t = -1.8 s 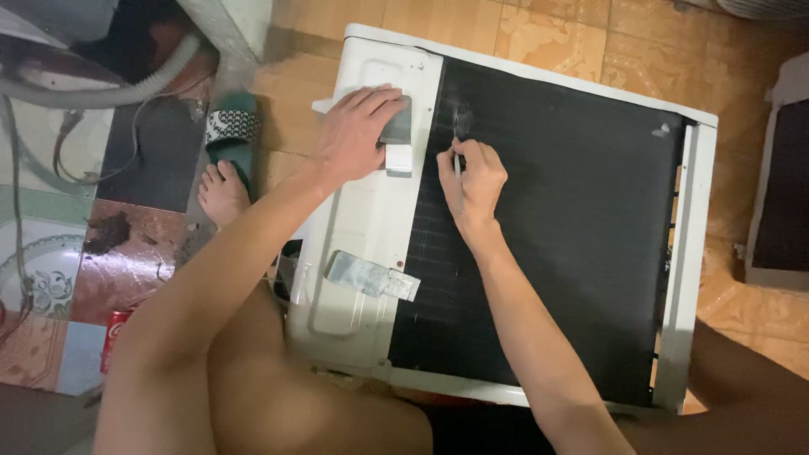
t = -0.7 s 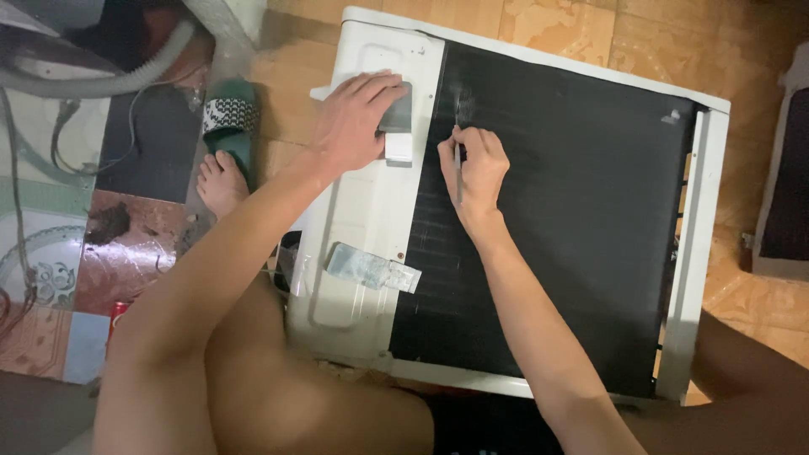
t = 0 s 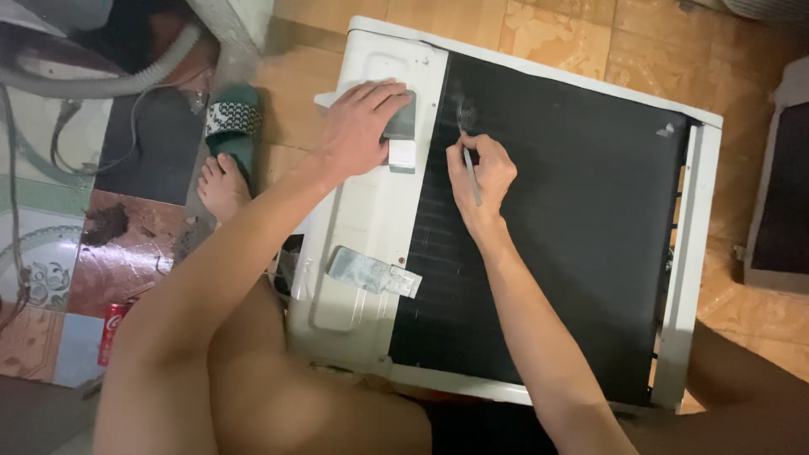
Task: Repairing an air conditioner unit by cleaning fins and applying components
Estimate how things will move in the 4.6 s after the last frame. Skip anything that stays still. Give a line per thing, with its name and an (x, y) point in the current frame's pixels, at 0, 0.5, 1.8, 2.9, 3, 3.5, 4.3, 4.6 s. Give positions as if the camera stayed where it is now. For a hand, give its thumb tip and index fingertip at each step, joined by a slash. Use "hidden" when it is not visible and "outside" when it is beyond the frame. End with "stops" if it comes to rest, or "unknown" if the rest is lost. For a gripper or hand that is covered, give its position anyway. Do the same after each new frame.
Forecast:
thin metal tweezers: (469, 163) (468, 164) (469, 160) (486, 153) (488, 153) (487, 154) (485, 156) (477, 159)
right hand: (461, 145)/(466, 141) (461, 140)/(465, 141) (460, 138)/(465, 137) (472, 135)/(476, 125) (473, 132)/(475, 126) (472, 132)/(473, 128) (470, 136)/(471, 130) (465, 139)/(469, 133)

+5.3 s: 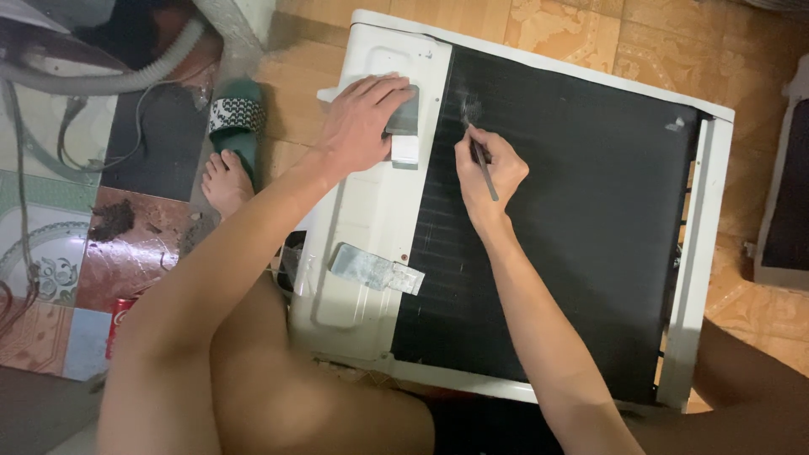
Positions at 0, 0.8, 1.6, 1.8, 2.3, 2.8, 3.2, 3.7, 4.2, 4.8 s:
thin metal tweezers: (482, 159) (465, 159) (472, 148) (486, 149) (491, 161) (483, 164) (483, 163) (461, 161) stops
right hand: (469, 137)/(475, 127) (460, 142)/(462, 131) (468, 128)/(468, 121) (474, 120)/(477, 117) (473, 139)/(479, 135) (466, 143)/(470, 142) (469, 143)/(472, 140) (459, 139)/(462, 145) (466, 131)/(465, 141) (463, 138)/(466, 141)

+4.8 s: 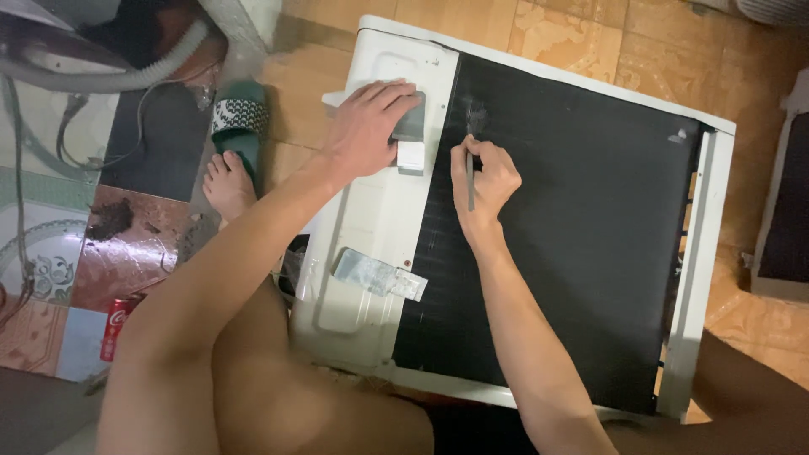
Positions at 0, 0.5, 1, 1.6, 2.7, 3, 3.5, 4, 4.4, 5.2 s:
thin metal tweezers: (469, 167) (469, 166) (473, 156) (476, 153) (466, 171) (466, 166) (481, 161) (467, 162) (477, 150) (480, 177)

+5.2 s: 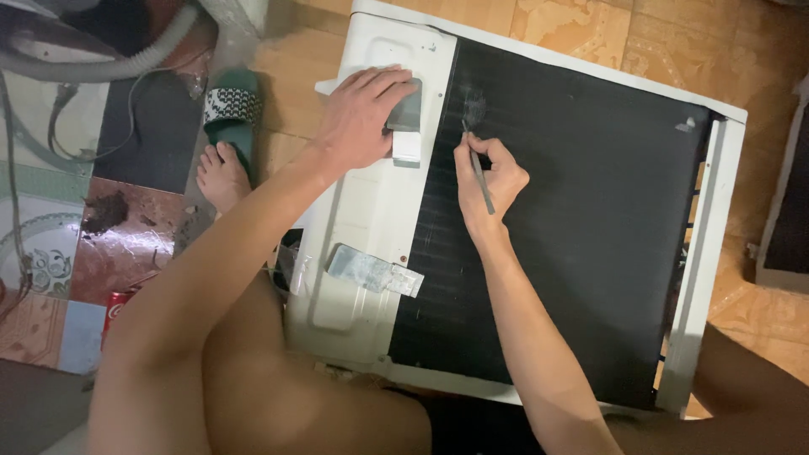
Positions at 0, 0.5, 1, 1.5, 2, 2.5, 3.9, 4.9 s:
thin metal tweezers: (478, 167) (477, 166) (472, 167) (473, 165) (464, 157) (467, 157) (464, 160) (489, 152)

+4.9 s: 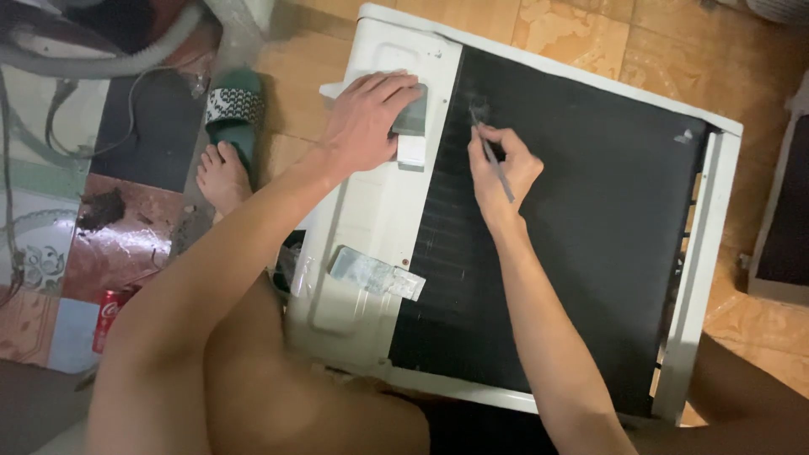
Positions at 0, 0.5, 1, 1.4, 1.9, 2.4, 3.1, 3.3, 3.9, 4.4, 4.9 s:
thin metal tweezers: (492, 157) (506, 142) (542, 34) (525, 48) (526, 48) (526, 49) (482, 43) (483, 43) (492, 44) (493, 54) (485, 61)
right hand: (477, 135)/(483, 132) (484, 114)/(491, 105) (530, 35)/(514, 45) (504, 62)/(492, 73) (500, 64)/(490, 76) (496, 65)/(490, 77) (469, 72)/(475, 75) (469, 72)/(473, 78) (472, 75)/(473, 79) (473, 81)/(474, 79) (468, 85)/(472, 89)

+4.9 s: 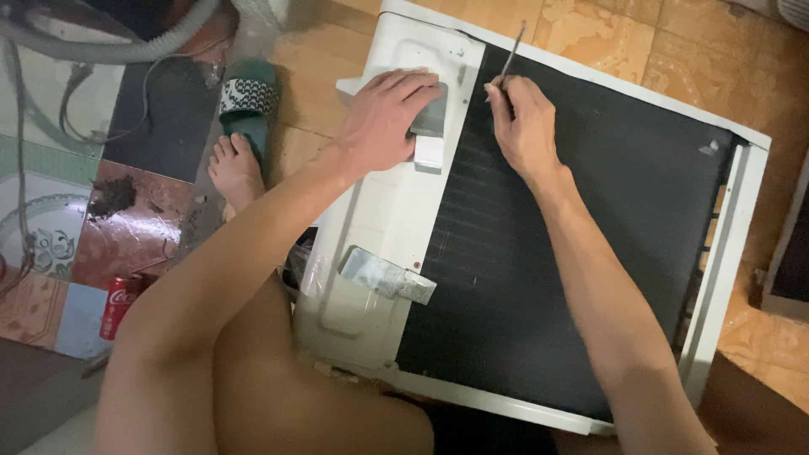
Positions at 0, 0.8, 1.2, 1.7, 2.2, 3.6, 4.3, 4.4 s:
thin metal tweezers: (508, 63) (526, 48) (605, 62) (579, 93) (522, 172) (503, 150) stops
left hand: (409, 129)/(437, 92) (406, 132)/(438, 90) (407, 135)/(438, 93) (385, 117)/(408, 83) (430, 118)/(426, 85) (467, 134)/(460, 88) stops
right hand: (490, 87)/(493, 91) (498, 79)/(499, 83) (557, 78)/(541, 83) (576, 117)/(563, 116) (498, 153)/(507, 147) (492, 134)/(500, 118) stops

